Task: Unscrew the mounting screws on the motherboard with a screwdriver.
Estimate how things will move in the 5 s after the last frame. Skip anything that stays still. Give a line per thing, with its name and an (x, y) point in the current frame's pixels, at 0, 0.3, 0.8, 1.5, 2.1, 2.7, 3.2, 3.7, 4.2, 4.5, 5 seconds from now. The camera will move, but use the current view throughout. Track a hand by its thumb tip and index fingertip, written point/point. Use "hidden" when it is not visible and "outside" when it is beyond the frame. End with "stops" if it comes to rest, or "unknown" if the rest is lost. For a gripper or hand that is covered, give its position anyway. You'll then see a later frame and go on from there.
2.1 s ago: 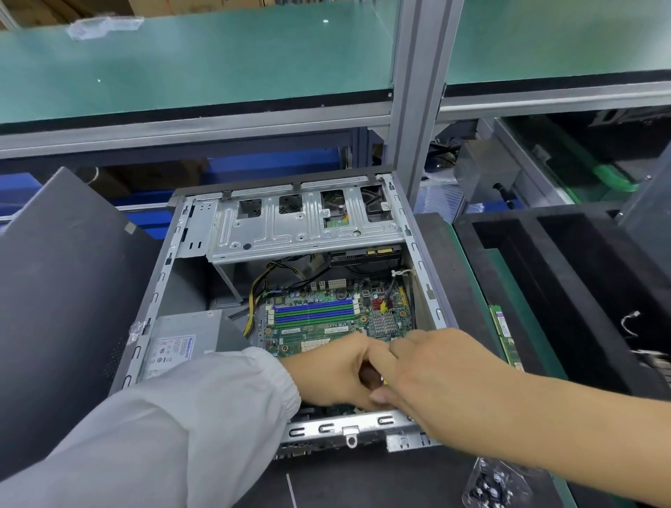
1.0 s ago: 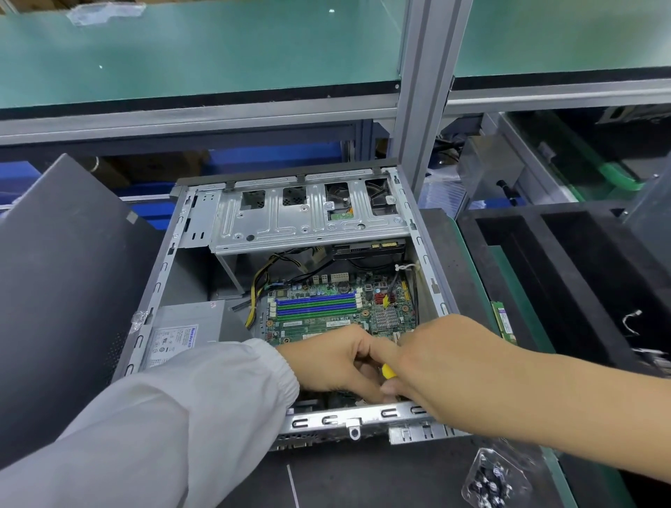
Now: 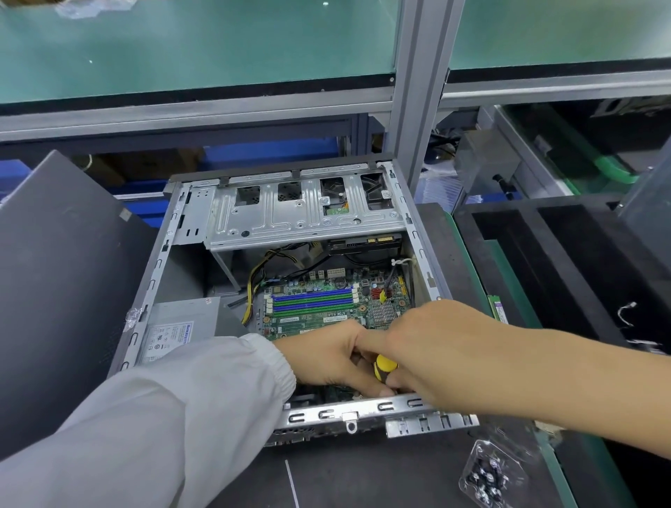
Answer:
yellow and black screwdriver: (384, 367) (384, 367) (381, 361) (384, 365) (381, 363) (383, 366) (381, 364) (378, 367) (383, 344) (326, 271) (300, 257)
left hand: (390, 388)/(402, 379) (386, 388)/(402, 380) (383, 387)/(401, 381) (384, 387)/(398, 380) (388, 389)/(397, 391) (387, 386)/(401, 379) (386, 387)/(404, 381) (384, 388)/(396, 389) (388, 367)/(401, 371) (324, 254)/(336, 259) (306, 228)/(311, 245)
right hand: (379, 372)/(368, 348) (375, 368)/(371, 343) (366, 367)/(385, 349) (378, 364)/(374, 339) (376, 359)/(382, 349) (367, 359)/(388, 348) (368, 368)/(371, 338) (384, 366)/(367, 339) (351, 335)/(374, 303) (371, 286)/(386, 300) (360, 335)/(363, 346)

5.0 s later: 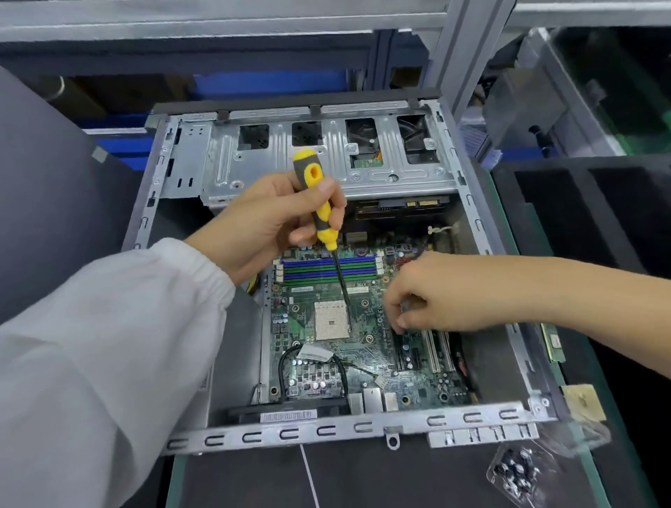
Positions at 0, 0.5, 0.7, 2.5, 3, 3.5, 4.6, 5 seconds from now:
yellow and black screwdriver: (326, 225) (338, 230) (334, 232) (457, 334) (459, 334) (462, 361) (484, 357) (477, 358)
left hand: (336, 186)/(341, 210) (362, 197)/(355, 223) (359, 197)/(352, 221) (458, 360)/(470, 351) (459, 359)/(469, 348) (459, 374)/(476, 348) (472, 375)/(499, 348) (468, 367)/(481, 356)
right hand: (392, 320)/(396, 334) (406, 355)/(400, 364) (394, 362)/(394, 377) unknown

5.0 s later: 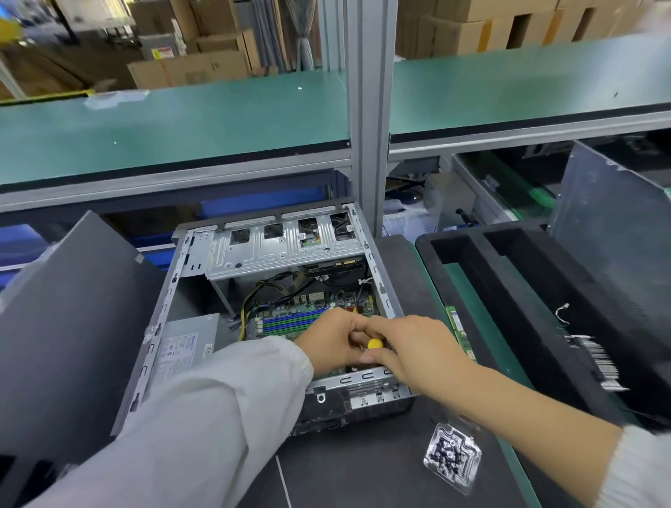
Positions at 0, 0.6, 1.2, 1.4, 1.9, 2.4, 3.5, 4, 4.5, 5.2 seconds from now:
left hand: (377, 357)/(384, 349) (381, 361)/(383, 354) (386, 361)/(402, 344) (379, 363)/(399, 352) (382, 361)/(392, 351) (390, 360)/(393, 353) (386, 361)/(395, 354) (384, 364)/(395, 359) (385, 365)/(398, 356) (387, 363)/(400, 356)
right hand: (352, 344)/(350, 319) (363, 354)/(378, 337) (368, 345)/(373, 328) (369, 348)/(377, 342) (365, 343)/(377, 331) (365, 353)/(388, 338) (366, 357)/(390, 340) (367, 351)/(376, 341) (358, 352)/(387, 335) (359, 349)/(382, 334)

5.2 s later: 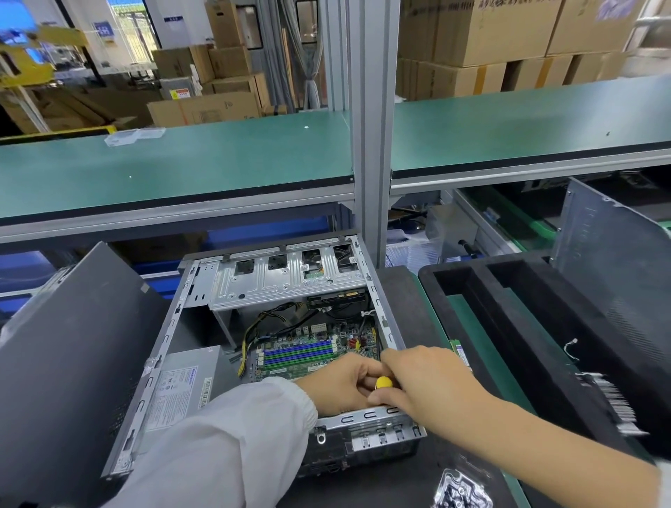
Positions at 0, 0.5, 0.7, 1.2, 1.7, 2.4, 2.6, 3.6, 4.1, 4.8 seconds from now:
yellow and black screwdriver: (384, 383) (383, 387) (382, 384) (382, 385) (380, 382) (381, 381) (381, 386) (382, 382) (379, 385) (372, 370)
left hand: (389, 401)/(403, 393) (386, 401)/(394, 395) (392, 403)/(405, 399) (387, 400)/(397, 399) (387, 399)/(397, 396) (389, 397)/(396, 395) (384, 402)/(388, 398) (384, 400)/(382, 401) (382, 399)/(379, 400) (388, 391)/(386, 386)
right hand: (361, 386)/(384, 370) (367, 387)/(376, 377) (361, 385)/(384, 372) (371, 383)/(373, 370) (362, 383)/(386, 369) (363, 388)/(384, 370) (372, 388)/(363, 373) (362, 384)/(371, 368) (370, 382)/(364, 371) (363, 355)/(363, 335)

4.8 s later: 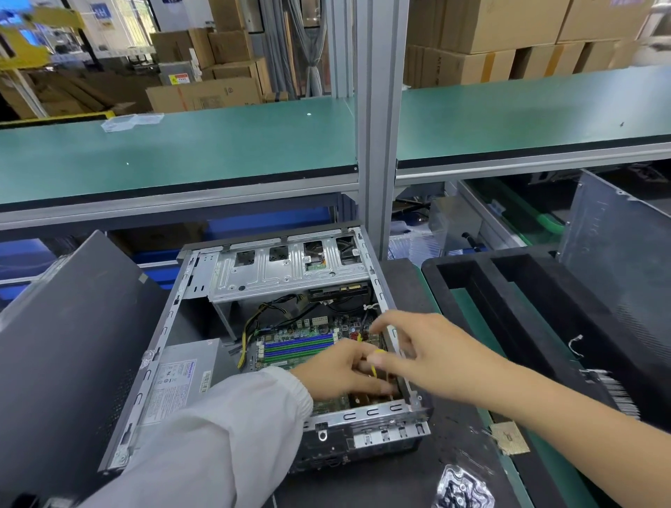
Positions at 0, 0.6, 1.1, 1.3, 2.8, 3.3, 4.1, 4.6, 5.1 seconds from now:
yellow and black screwdriver: (374, 367) (298, 288) (291, 303) (294, 320) (278, 313) (280, 315) (276, 312) (253, 304) (218, 332)
handful of small dark screws: hidden hidden hidden hidden hidden hidden (290, 345) (289, 332) (288, 317)
left hand: (391, 388)/(388, 383) (283, 257)/(301, 263) (315, 291)/(306, 308) (318, 326)/(311, 330) (290, 308)/(282, 313) (292, 311)/(282, 314) (289, 306)/(281, 310) (266, 316)/(266, 308) (231, 336)/(233, 331)
right hand: (366, 352)/(367, 331) (375, 309)/(363, 333) (340, 367)/(341, 371) (358, 368)/(359, 368) (368, 425)/(370, 429) (368, 446)/(371, 443) (289, 345)/(273, 347) (284, 308)/(282, 323) (263, 294)/(251, 286)

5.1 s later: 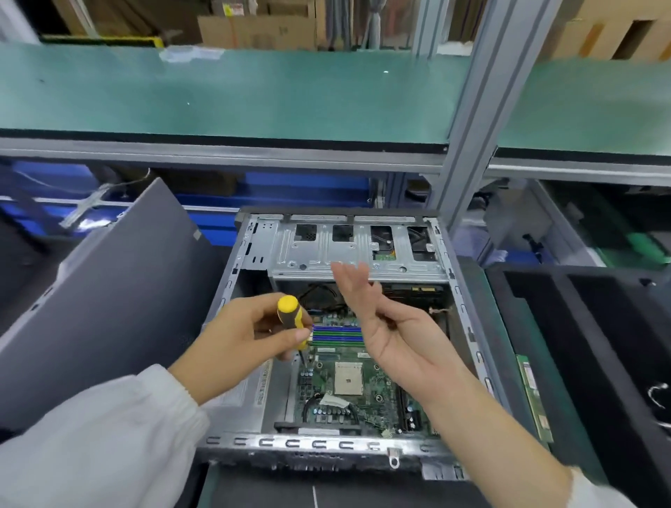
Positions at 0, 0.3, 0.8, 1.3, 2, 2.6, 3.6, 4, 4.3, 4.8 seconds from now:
yellow and black screwdriver: (296, 327) (297, 328) (294, 365) (299, 387) (297, 387) (297, 387) (287, 390) (286, 387) (285, 389) (285, 397)
left hand: (309, 333)/(313, 329) (310, 340)/(313, 335) (315, 380)/(303, 369) (300, 378)/(303, 358) (297, 374)/(300, 361) (297, 374)/(300, 361) (298, 395)/(305, 370) (294, 393)/(306, 369) (295, 394)/(302, 369) (292, 399)/(319, 347)
right hand: (358, 299)/(333, 277) (350, 285)/(325, 271) (274, 384)/(287, 352) (289, 378)/(302, 372) (292, 377)/(307, 372) (293, 378)/(309, 374) (285, 401)/(283, 392) (278, 394)/(273, 387) (285, 399)/(288, 390) (285, 401)/(271, 397)

